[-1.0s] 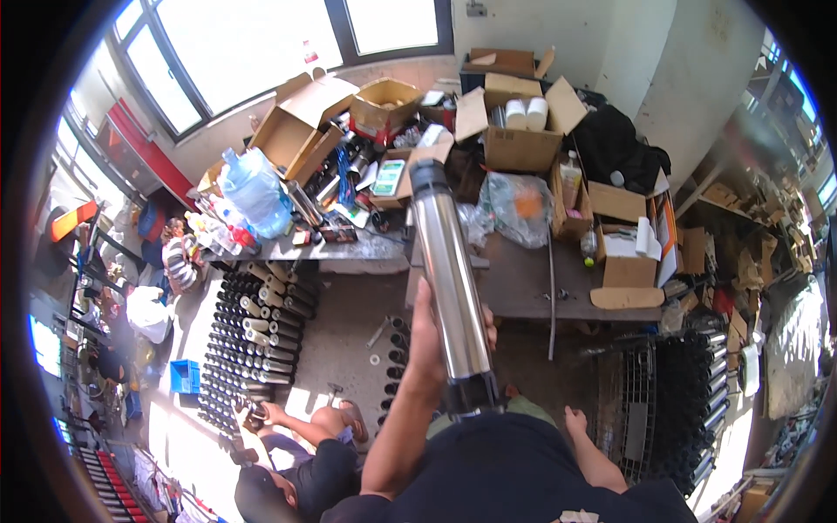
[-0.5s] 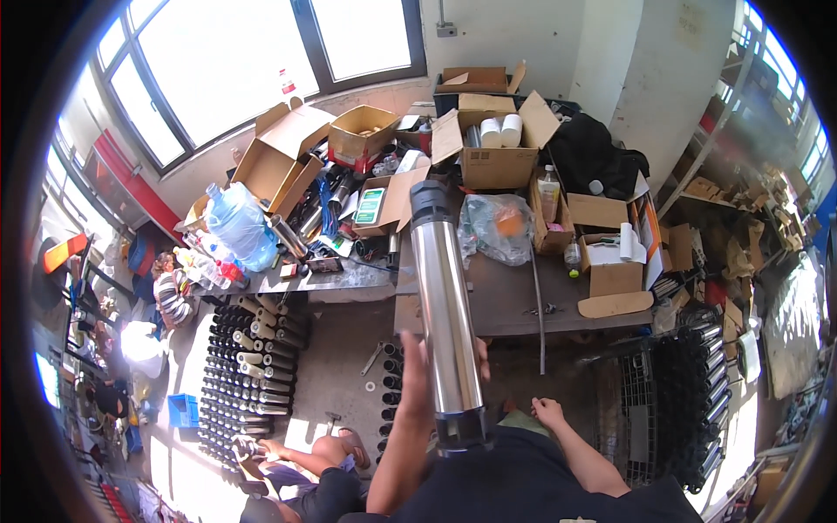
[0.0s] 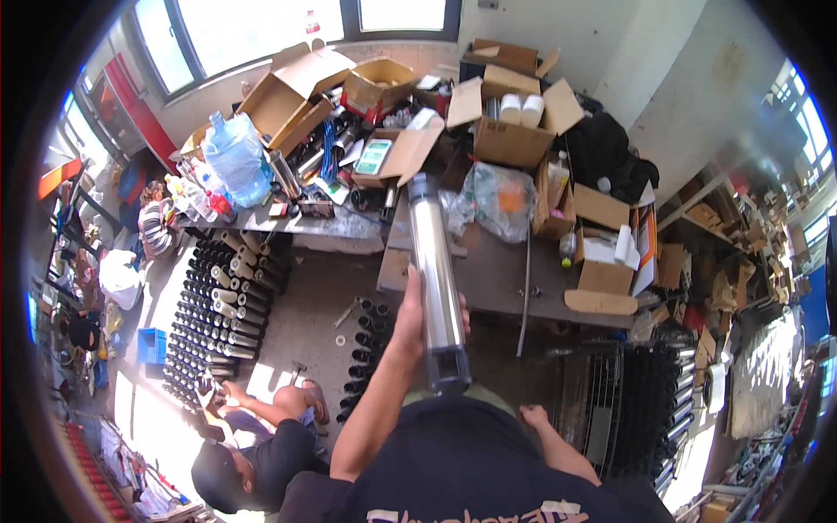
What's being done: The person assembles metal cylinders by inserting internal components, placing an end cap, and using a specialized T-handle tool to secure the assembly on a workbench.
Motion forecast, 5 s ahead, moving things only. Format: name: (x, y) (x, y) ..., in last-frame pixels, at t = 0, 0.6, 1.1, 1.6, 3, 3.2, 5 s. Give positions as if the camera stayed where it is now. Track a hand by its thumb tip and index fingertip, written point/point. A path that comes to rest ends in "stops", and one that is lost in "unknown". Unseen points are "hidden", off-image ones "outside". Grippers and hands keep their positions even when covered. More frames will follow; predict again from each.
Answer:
steel cylinder with black end caps: (437, 281) (424, 265) (423, 271) (422, 270) (664, 465) (672, 485) hidden
left hand: (408, 269)/(456, 284) (395, 260)/(450, 266) (399, 259)/(440, 275) (394, 268)/(442, 276) unknown
right hand: (519, 405)/(522, 412) (500, 389)/(502, 395) (514, 396)/(516, 402) (507, 396)/(509, 402) (639, 463)/(631, 467) (657, 484)/(652, 493) (541, 345)/(552, 338)

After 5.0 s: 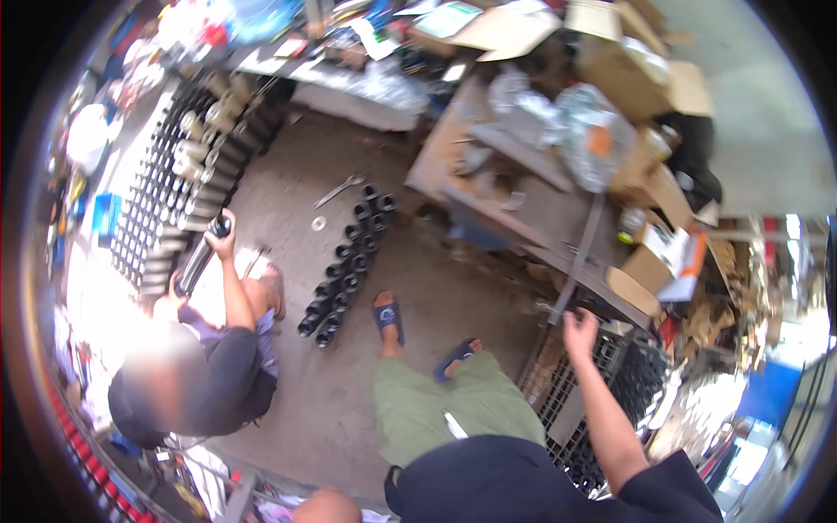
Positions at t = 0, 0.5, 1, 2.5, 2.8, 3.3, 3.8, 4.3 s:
steel cylinder with black end caps: (327, 333) (326, 338) (372, 400) (604, 127) (574, 155) (582, 170) (567, 131) (552, 127)
long metal rod: (578, 259) (582, 261) (590, 273) (668, 239) (760, 225) (673, 172) (664, 145) (517, 106)
left hand: outside (337, 335)/(320, 332) (352, 473)/(333, 440) (635, 168)/(625, 113) (638, 175)/(619, 109) (656, 187)/(634, 137) (610, 136)/(572, 91) (386, 160)/(369, 147)
right hand: (567, 311)/(579, 307) (576, 282)/(573, 285) (557, 334)/(552, 345) (642, 376)/(652, 361) (415, 359)/(331, 365) (653, 75)/(645, 77) (671, 330)/(671, 358) (405, 219)/(413, 222)

